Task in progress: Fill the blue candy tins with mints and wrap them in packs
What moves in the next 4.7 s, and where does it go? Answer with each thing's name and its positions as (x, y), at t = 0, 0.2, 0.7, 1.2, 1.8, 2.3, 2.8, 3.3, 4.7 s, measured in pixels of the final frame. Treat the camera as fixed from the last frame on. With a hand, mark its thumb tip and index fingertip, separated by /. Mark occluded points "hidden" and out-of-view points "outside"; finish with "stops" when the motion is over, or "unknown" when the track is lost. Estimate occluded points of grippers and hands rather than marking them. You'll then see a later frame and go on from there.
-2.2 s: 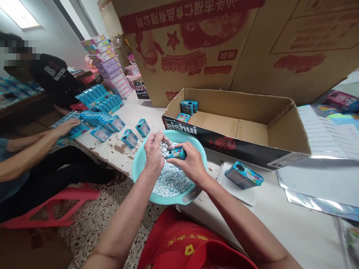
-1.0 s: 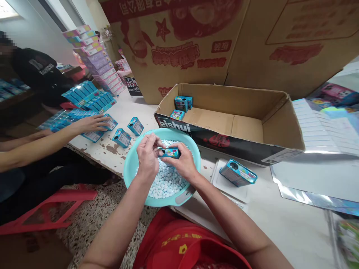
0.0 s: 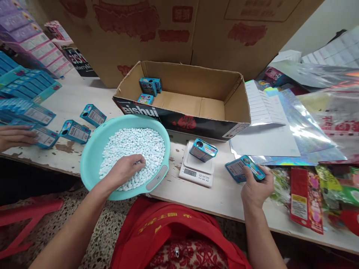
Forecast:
blue candy tin: (245, 169) (241, 170) (241, 170) (241, 170) (241, 170) (241, 170) (241, 157) (208, 151) (186, 147)
blue candy tin: (203, 150) (203, 150) (188, 144) (152, 141) (154, 138) (87, 114) (91, 114) stops
left hand: (145, 163)/(145, 165) (143, 154)/(143, 151) (135, 137)/(142, 138) (126, 138)/(134, 137) (137, 147)/(140, 142) (82, 107)/(81, 114) (94, 123)/(99, 126) (139, 166)/(140, 160) (116, 143)/(117, 149)
right hand: (244, 165)/(256, 166) (237, 168)/(261, 165) (185, 149)/(188, 141) (154, 144)/(145, 137) (143, 145)/(148, 135) (255, 149)/(276, 140) (237, 158)/(247, 155) (235, 154)/(235, 148) (183, 152)/(189, 141)

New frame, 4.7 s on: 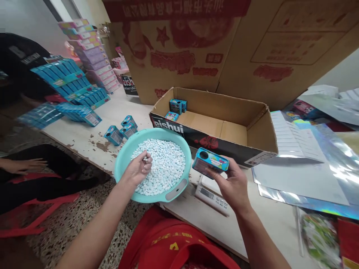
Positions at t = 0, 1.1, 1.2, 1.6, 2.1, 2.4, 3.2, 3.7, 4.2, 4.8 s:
blue candy tin: (210, 164) (186, 162) (210, 166) (226, 177) stops
left hand: (149, 149)/(148, 154) (146, 132)/(147, 134) (155, 151)/(154, 151) (158, 172)/(159, 174) (151, 153)/(151, 152) (163, 165)/(160, 162) (221, 164)/(225, 169) (224, 163)/(231, 168) (168, 169)/(169, 168) (172, 163)/(170, 164)
right hand: (208, 168)/(214, 159) (183, 168)/(187, 159) (207, 170)/(213, 162) (225, 180)/(237, 171) (257, 186)/(260, 183) (251, 186)/(253, 184) (250, 189)/(251, 187) (250, 189)/(251, 188) stops

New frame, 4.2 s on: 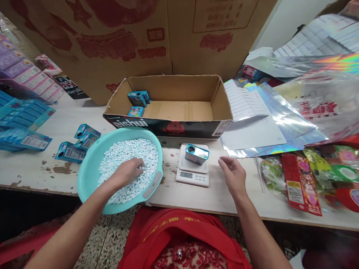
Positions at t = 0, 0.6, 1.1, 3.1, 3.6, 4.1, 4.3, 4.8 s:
blue candy tin: (197, 155) (197, 155) (197, 155) (89, 120) hidden hidden hidden (96, 133)
blue candy tin: (136, 99) (136, 99) (136, 99) (136, 99) (136, 99) (142, 101) (152, 105) (182, 157)
left hand: (142, 169)/(143, 168) (142, 163)/(141, 164) (187, 145)/(192, 149) (88, 117)/(78, 112) (109, 94)/(109, 89) (140, 96)/(138, 96) (138, 101)/(141, 101) (135, 147)/(135, 146)

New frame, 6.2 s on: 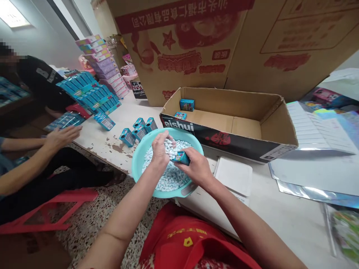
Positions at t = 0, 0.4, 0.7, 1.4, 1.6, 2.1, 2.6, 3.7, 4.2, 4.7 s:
blue candy tin: (182, 158) (184, 159) (186, 157) (187, 154) (188, 155) (213, 156) (242, 164) (201, 156) (187, 162) (189, 159)
turquoise basin of mints: (168, 163) (168, 163) (168, 163) (168, 163) (168, 163) (165, 162) (168, 163) (177, 168) stops
left hand: (169, 131)/(168, 137) (174, 131)/(173, 137) (178, 130)/(176, 135) (178, 129)/(179, 137) (179, 129)/(180, 136) (194, 166)/(199, 157) (195, 171)/(203, 159) (191, 170)/(190, 167) (174, 136)/(172, 140) (176, 135)/(173, 140)
right hand: (177, 161)/(179, 153) (178, 158)/(184, 157) (180, 157)/(183, 153) (181, 157)/(183, 150) (182, 157)/(185, 150) (209, 157)/(214, 149) (240, 162)/(248, 157) (197, 156)/(204, 148) (183, 164)/(184, 157) (183, 163)/(186, 155)

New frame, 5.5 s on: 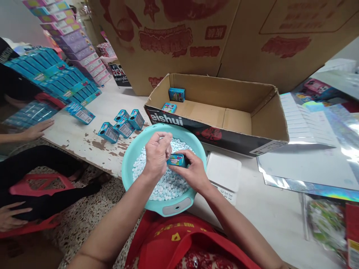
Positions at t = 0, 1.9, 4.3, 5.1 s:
blue candy tin: (177, 160) (121, 137) stops
blue candy tin: (169, 108) (172, 103) (195, 152) (179, 163)
left hand: (173, 132)/(167, 137) (182, 96)/(170, 94) unknown
right hand: (171, 165)/(175, 156) (280, 175)/(285, 174) (191, 156)/(196, 149) (174, 169)/(174, 161)

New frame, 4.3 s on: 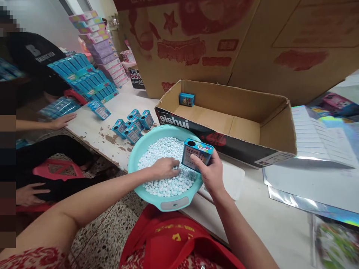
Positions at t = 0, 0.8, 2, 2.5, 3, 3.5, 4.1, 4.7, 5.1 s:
blue candy tin: (197, 155) (180, 164) (181, 162) (185, 161) (184, 157) (177, 161) (176, 161) (178, 161) (180, 163)
right hand: (192, 156)/(198, 151) (176, 168)/(177, 160) (177, 166)/(179, 158) (182, 166)/(186, 157) (182, 159)/(187, 152) (175, 165)/(177, 157) (173, 166)/(174, 159) (174, 167)/(176, 159) (175, 168)/(178, 160)

